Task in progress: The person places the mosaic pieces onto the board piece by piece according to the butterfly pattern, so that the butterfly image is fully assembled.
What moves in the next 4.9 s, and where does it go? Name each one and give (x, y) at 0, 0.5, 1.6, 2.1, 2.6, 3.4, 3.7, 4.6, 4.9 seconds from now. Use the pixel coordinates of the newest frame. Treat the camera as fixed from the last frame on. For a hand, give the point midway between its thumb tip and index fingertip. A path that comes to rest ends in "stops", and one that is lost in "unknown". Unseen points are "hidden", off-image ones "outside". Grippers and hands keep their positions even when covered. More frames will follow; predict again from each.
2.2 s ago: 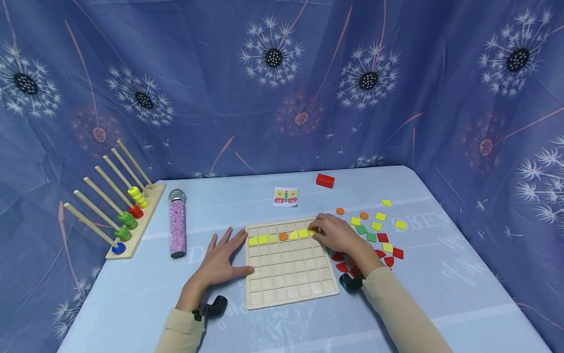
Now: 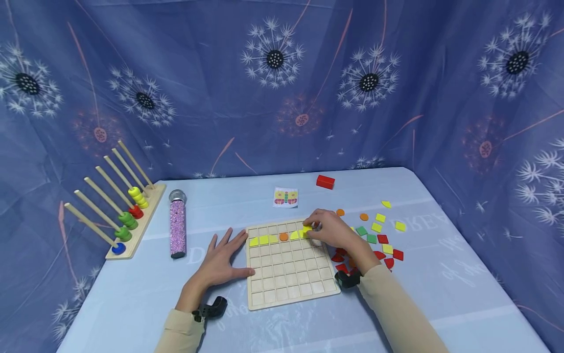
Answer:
yellow square tile: (307, 229) (274, 242) (252, 252) stops
orange round tile: (364, 217) (364, 217) (364, 217) (364, 217) (364, 217) (364, 217) (362, 216) (352, 211) (336, 214)
right hand: (305, 231) (271, 244) (250, 255) (269, 236) (314, 213) (372, 204) (361, 214) (348, 217) (332, 219)

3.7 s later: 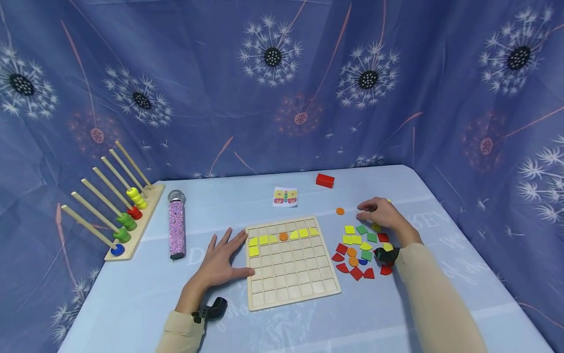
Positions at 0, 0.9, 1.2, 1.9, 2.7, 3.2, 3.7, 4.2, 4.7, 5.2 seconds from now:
orange round tile: (362, 215) (352, 210) (335, 213) (300, 231) (269, 245) (265, 248) stops
right hand: (361, 212) (348, 216) (331, 219) (295, 235) (264, 249) (260, 253) (270, 244) (298, 225) (325, 224) (345, 240)

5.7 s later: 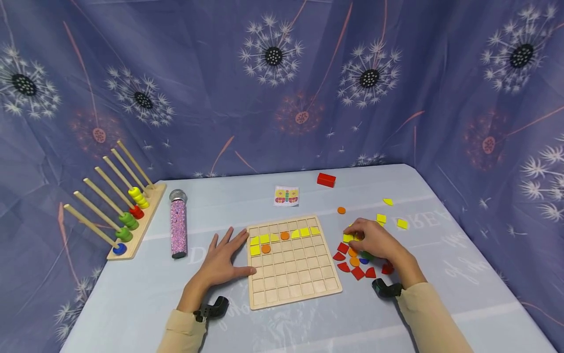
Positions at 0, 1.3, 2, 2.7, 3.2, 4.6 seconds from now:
yellow square tile: (348, 237) (282, 244) (276, 247) stops
right hand: (347, 241) (281, 245) (275, 250) (293, 238) (340, 230) (357, 229)

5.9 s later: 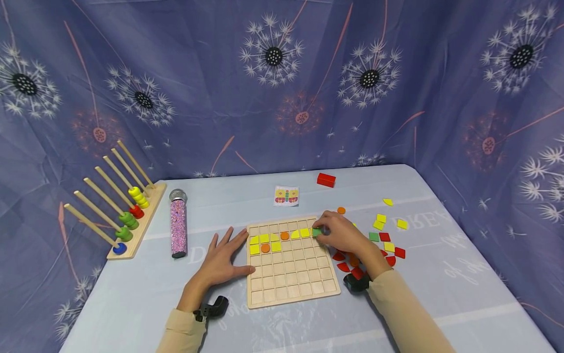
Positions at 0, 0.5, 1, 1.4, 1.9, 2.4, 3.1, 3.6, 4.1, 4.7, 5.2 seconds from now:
green square tile: (316, 232) (301, 236) (288, 242) stops
yellow square tile: (353, 228) (353, 228) (353, 228) (353, 228) (353, 228) (353, 228) (353, 228) (350, 230) (338, 229) (316, 234) (302, 237)
right hand: (315, 236) (299, 239) (287, 245) (285, 248) (293, 243) (320, 236) (348, 233) (351, 232) (338, 232) (316, 236) (302, 240)

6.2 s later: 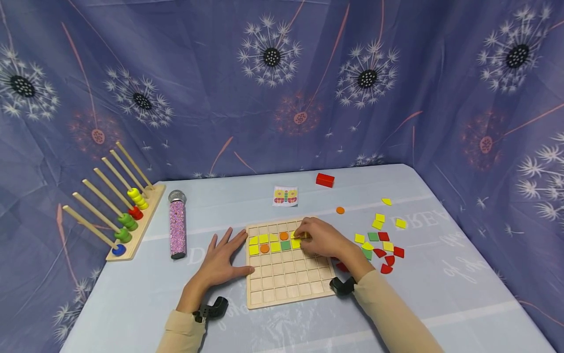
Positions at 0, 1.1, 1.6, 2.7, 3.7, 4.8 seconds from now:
orange round tile: (340, 210) (340, 210) (340, 210) (320, 228) (306, 242) (306, 242)
right hand: (299, 243) (347, 221) (342, 211) (321, 231) (309, 244) (358, 242)

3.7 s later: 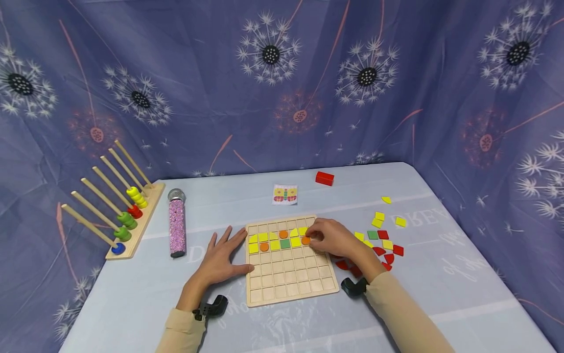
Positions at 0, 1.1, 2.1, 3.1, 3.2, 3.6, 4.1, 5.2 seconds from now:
yellow square tile: (360, 236) (359, 236) (322, 235) (315, 239) stops
yellow quarter-circle tile: (387, 200) (387, 200) (387, 200) (387, 200) (387, 200) (387, 200) (385, 198) (360, 203)
right hand: (308, 242) (358, 241) (321, 237) (314, 242) (317, 239) (345, 215) (386, 197) (363, 204)

